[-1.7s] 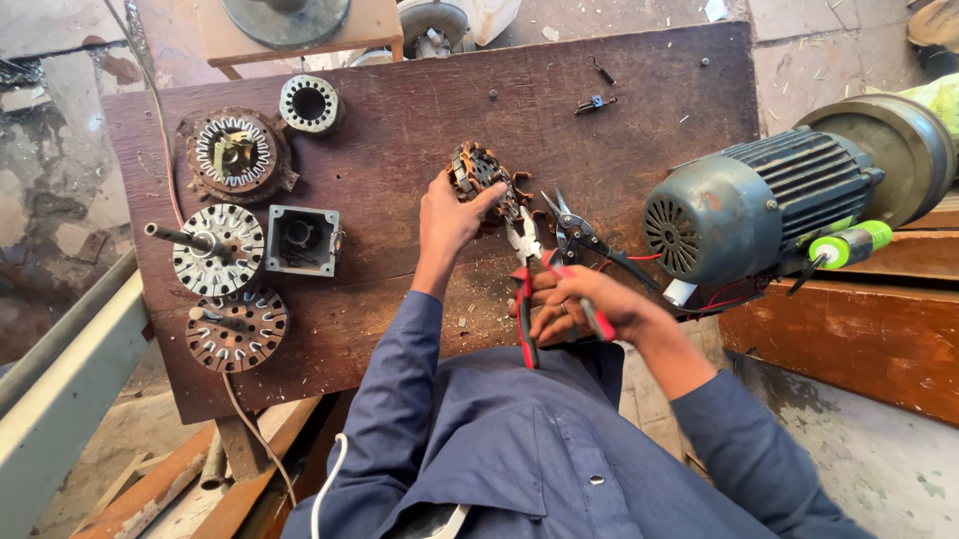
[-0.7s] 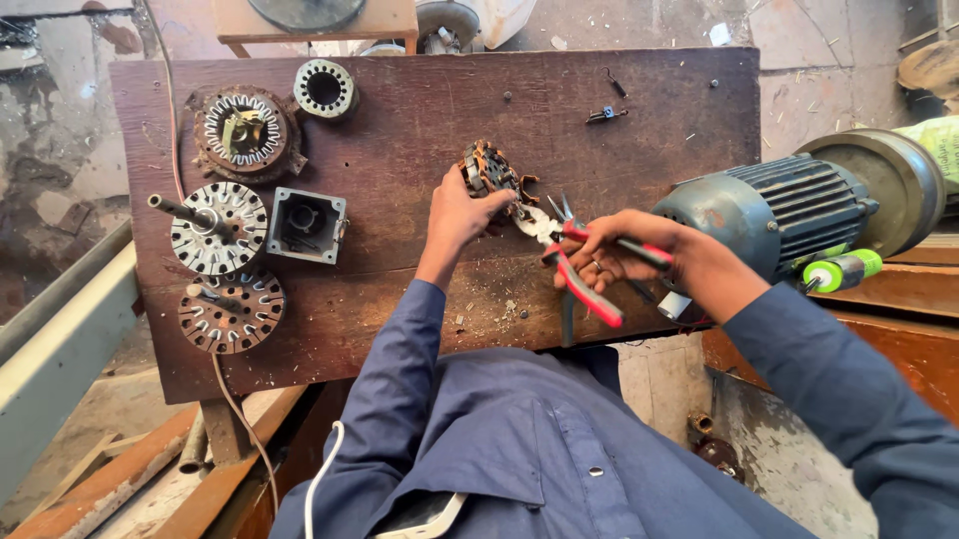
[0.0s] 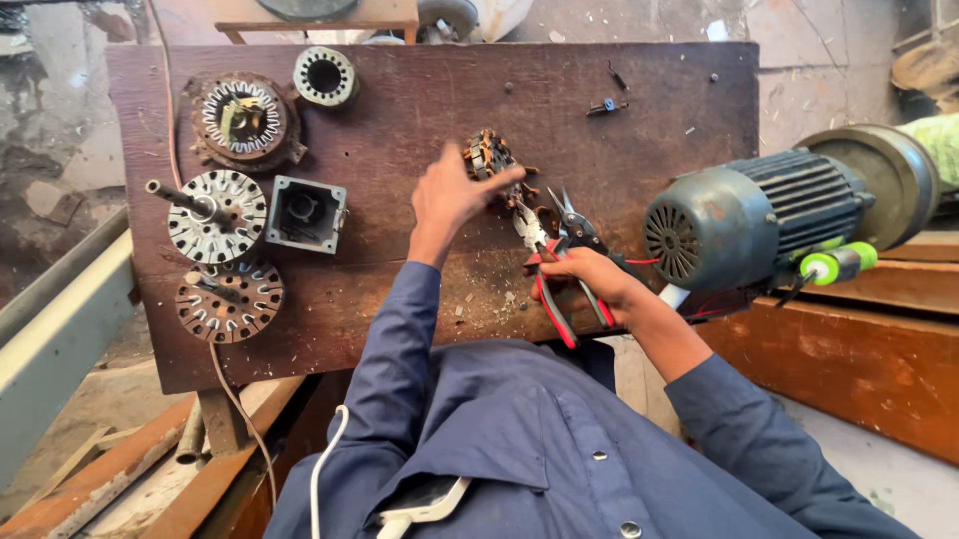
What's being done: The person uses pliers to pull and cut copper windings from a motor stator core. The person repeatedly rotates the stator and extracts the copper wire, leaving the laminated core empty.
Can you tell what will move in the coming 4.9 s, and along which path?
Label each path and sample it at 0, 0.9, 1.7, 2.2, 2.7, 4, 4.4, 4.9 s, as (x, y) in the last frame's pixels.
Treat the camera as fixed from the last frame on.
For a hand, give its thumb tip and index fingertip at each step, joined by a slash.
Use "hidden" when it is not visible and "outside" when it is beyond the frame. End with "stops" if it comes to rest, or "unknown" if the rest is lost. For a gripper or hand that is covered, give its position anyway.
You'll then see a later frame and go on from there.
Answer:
red and black handled pliers: (541, 250) (523, 252) (528, 259) (529, 264) (535, 247) (517, 253) (531, 248) (525, 245)
left hand: (523, 169)/(466, 149) (505, 123)/(499, 125) (512, 127)/(501, 125) (514, 126)/(502, 126) (505, 129)/(490, 124) (492, 126)/(471, 123) (493, 135)/(474, 124) (490, 131)/(470, 115)
right hand: (544, 267)/(530, 271) (538, 250)/(518, 273) (533, 272)/(522, 284) (531, 270)/(514, 287) (519, 269)/(531, 260) (525, 280)/(509, 256) (520, 260)/(508, 266) (526, 242)/(498, 244)

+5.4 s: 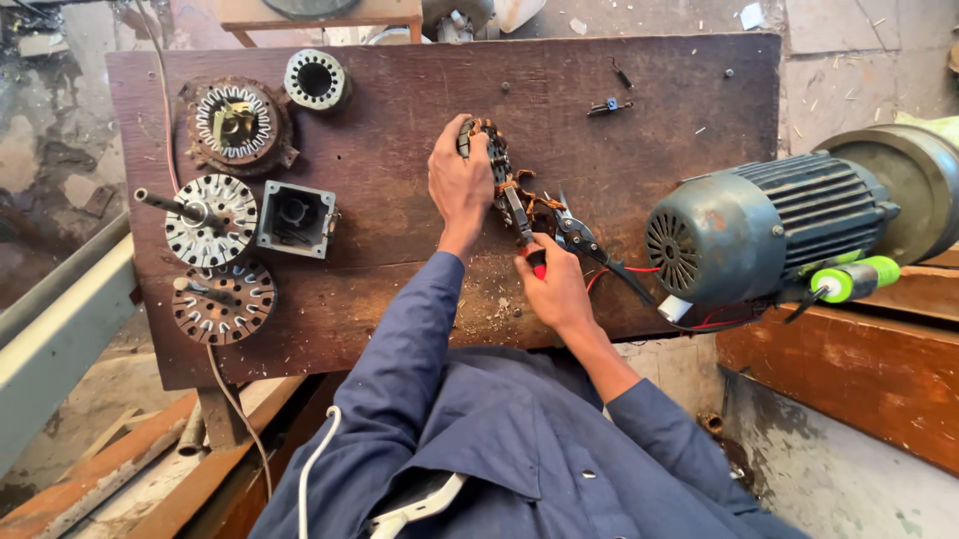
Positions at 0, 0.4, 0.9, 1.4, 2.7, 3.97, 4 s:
red and black handled pliers: (527, 240) (567, 225) (512, 259) (516, 268) (523, 258) (512, 255) (511, 255)
curved copper winding piece: (517, 178) (580, 161) (543, 148) stops
left hand: (478, 133)/(463, 115) (478, 132)/(459, 112) (477, 106)/(458, 129) (485, 113)/(489, 113) (502, 136)/(493, 121) (481, 113)/(472, 104) (480, 113)/(471, 104)
right hand: (517, 259)/(518, 249) (538, 245)/(533, 231) (501, 276)/(490, 269) (511, 286)/(502, 279) (517, 268)/(512, 273) (502, 262)/(498, 266) (503, 262)/(497, 266)

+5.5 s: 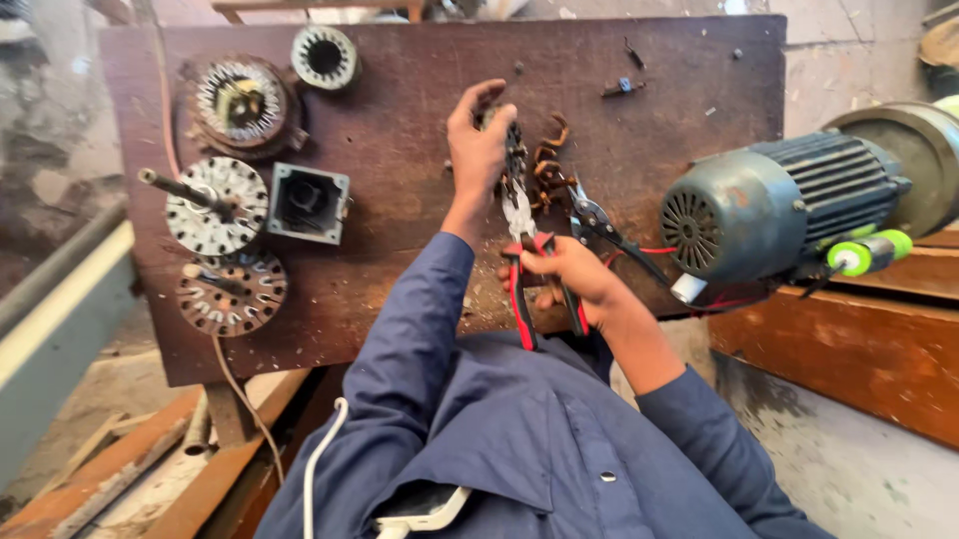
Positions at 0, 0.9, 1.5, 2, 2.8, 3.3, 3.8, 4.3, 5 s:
small stator core with copper windings: (506, 142) (497, 142) (504, 136) (499, 151) (500, 163) (502, 159) (503, 161) (505, 173) (500, 160)
red and black handled pliers: (527, 241) (536, 235) (537, 240) (520, 243) (556, 240) (517, 253) (516, 246) (568, 243) (524, 260)
left hand: (509, 102)/(501, 77) (502, 108)/(500, 97) (504, 125)/(502, 104) (497, 131)/(496, 114) (496, 126)/(483, 104) (504, 126)/(498, 87) (503, 134)/(506, 117) (498, 137)/(498, 125) (487, 128)/(477, 113)
right hand: (512, 260)/(502, 257) (538, 246)/(522, 247) (533, 241)/(518, 247) (520, 263)/(505, 276) (536, 265)/(529, 255) (521, 271)/(500, 265) (530, 249)/(511, 263) (545, 259)/(545, 255) (532, 274)/(509, 267)

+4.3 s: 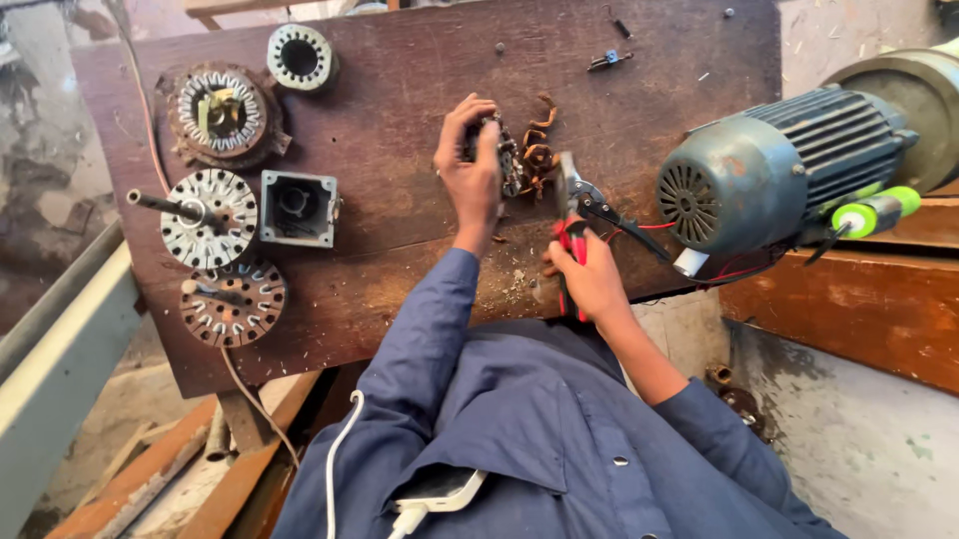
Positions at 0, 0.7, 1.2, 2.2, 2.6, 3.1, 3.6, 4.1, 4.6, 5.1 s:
small stator core with copper windings: (498, 156) (492, 142) (494, 144) (490, 137) (481, 140) (485, 148) stops
red and black handled pliers: (571, 225) (525, 246) (525, 244) (528, 235) (507, 228) (555, 220) (525, 228) (522, 226) (510, 245) (505, 249)
left hand: (487, 118)/(487, 105) (476, 109)/(464, 94) (481, 115)/(468, 102) (485, 121)/(472, 95) (469, 111)/(460, 87) (464, 115)/(458, 95) (464, 116)/(458, 95) (475, 93)/(463, 75) (480, 112)/(466, 78) (476, 119)/(474, 98)
right hand: (548, 243)/(547, 238) (535, 260)/(510, 254) (538, 258)/(508, 253) (526, 254)/(508, 258) (515, 229)/(497, 238) (533, 232)/(530, 230) (511, 241)/(510, 238) (505, 246)/(507, 240) (508, 267)/(492, 262) (513, 252)/(484, 259)

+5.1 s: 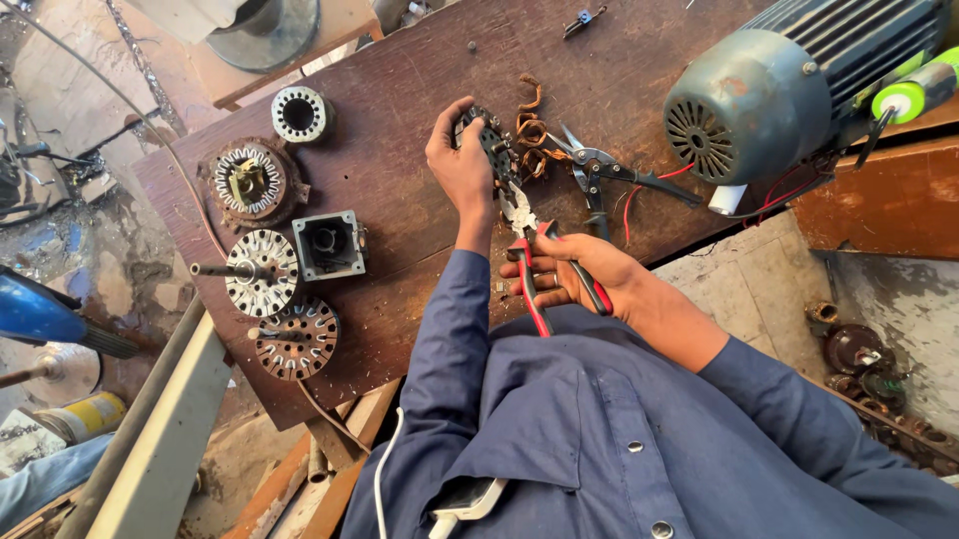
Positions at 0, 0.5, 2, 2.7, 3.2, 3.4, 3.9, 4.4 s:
red and black handled pliers: (529, 235) (524, 224) (535, 217) (531, 215) (540, 215) (542, 217) (545, 207) (548, 210)
left hand: (473, 122)/(467, 103) (466, 117)/(461, 94) (475, 132)/(487, 107) (463, 120)/(467, 112) stops
right hand: (537, 236)/(513, 250) (527, 223)/(510, 234) (539, 227)/(519, 248) (534, 226)/(515, 232) (539, 239)/(528, 243) (545, 240)/(533, 235) (552, 239)/(537, 230) (543, 215)/(538, 223)

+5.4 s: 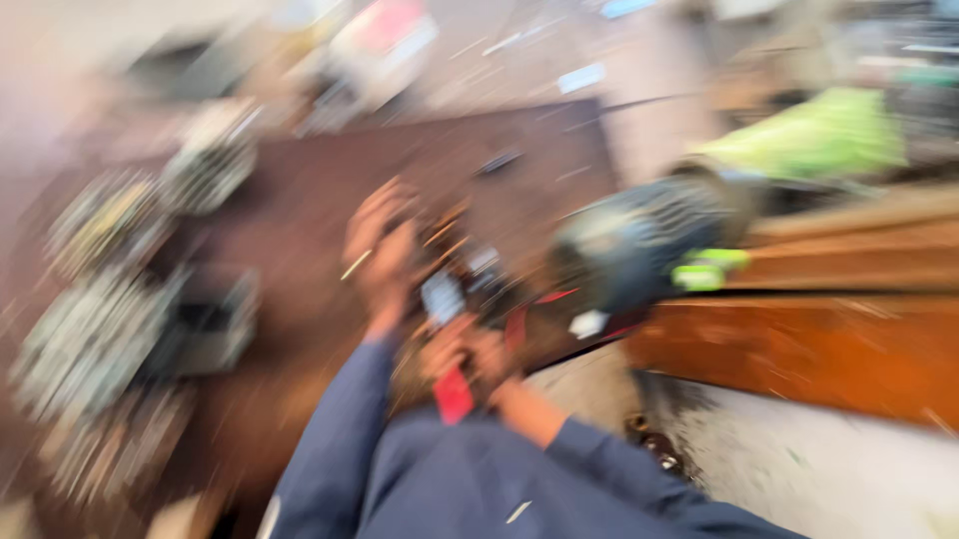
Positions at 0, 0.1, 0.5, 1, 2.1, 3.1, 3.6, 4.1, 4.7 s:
red and black handled pliers: (450, 329) (438, 325) (442, 295) (428, 307) (435, 310) (429, 319) (428, 307) (433, 292) (464, 273)
left hand: (407, 230)/(411, 210) (397, 223)/(402, 211) (383, 224)/(389, 218) (378, 226)/(384, 221) (383, 220)/(385, 203) (383, 228)/(389, 219) (369, 222)/(373, 216) (380, 212)/(381, 206) (381, 210)/(387, 200)
right hand: (456, 316)/(457, 317) (438, 325)/(433, 336) (429, 316)/(436, 314) (415, 314)/(419, 312) (413, 333)/(415, 334) (430, 319)/(402, 327) (422, 309)/(423, 319) (442, 287)/(409, 304) (449, 282)/(439, 289)

